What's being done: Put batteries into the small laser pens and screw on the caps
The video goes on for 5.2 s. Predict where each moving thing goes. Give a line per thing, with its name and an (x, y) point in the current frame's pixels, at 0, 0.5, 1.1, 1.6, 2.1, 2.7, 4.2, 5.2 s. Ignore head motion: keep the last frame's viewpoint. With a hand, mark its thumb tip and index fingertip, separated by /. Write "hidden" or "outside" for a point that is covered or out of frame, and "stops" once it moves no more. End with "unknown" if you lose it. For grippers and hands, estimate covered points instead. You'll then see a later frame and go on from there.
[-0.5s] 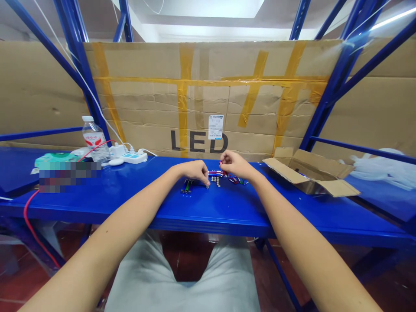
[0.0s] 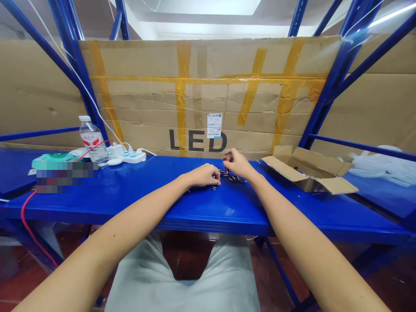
small red laser pen: (226, 159) (224, 159) (224, 159) (221, 171) (221, 171) (221, 172) (221, 172) (224, 175)
silver button battery: (214, 188) (214, 188) (212, 184) (209, 184) (219, 167) hidden hidden hidden
left hand: (219, 184)/(218, 184) (208, 183)/(213, 182) (211, 186)/(213, 184) (207, 187)/(206, 185) (219, 168)/(223, 170) (221, 172)/(224, 175) (220, 171)/(223, 172) (213, 184)/(215, 187)
right hand: (225, 163)/(225, 155) (224, 164)/(223, 159) (222, 165)/(222, 162) (220, 177)/(223, 172) (222, 181)/(220, 180) (221, 180)/(221, 180) (222, 182)/(220, 182) (224, 185)/(219, 182)

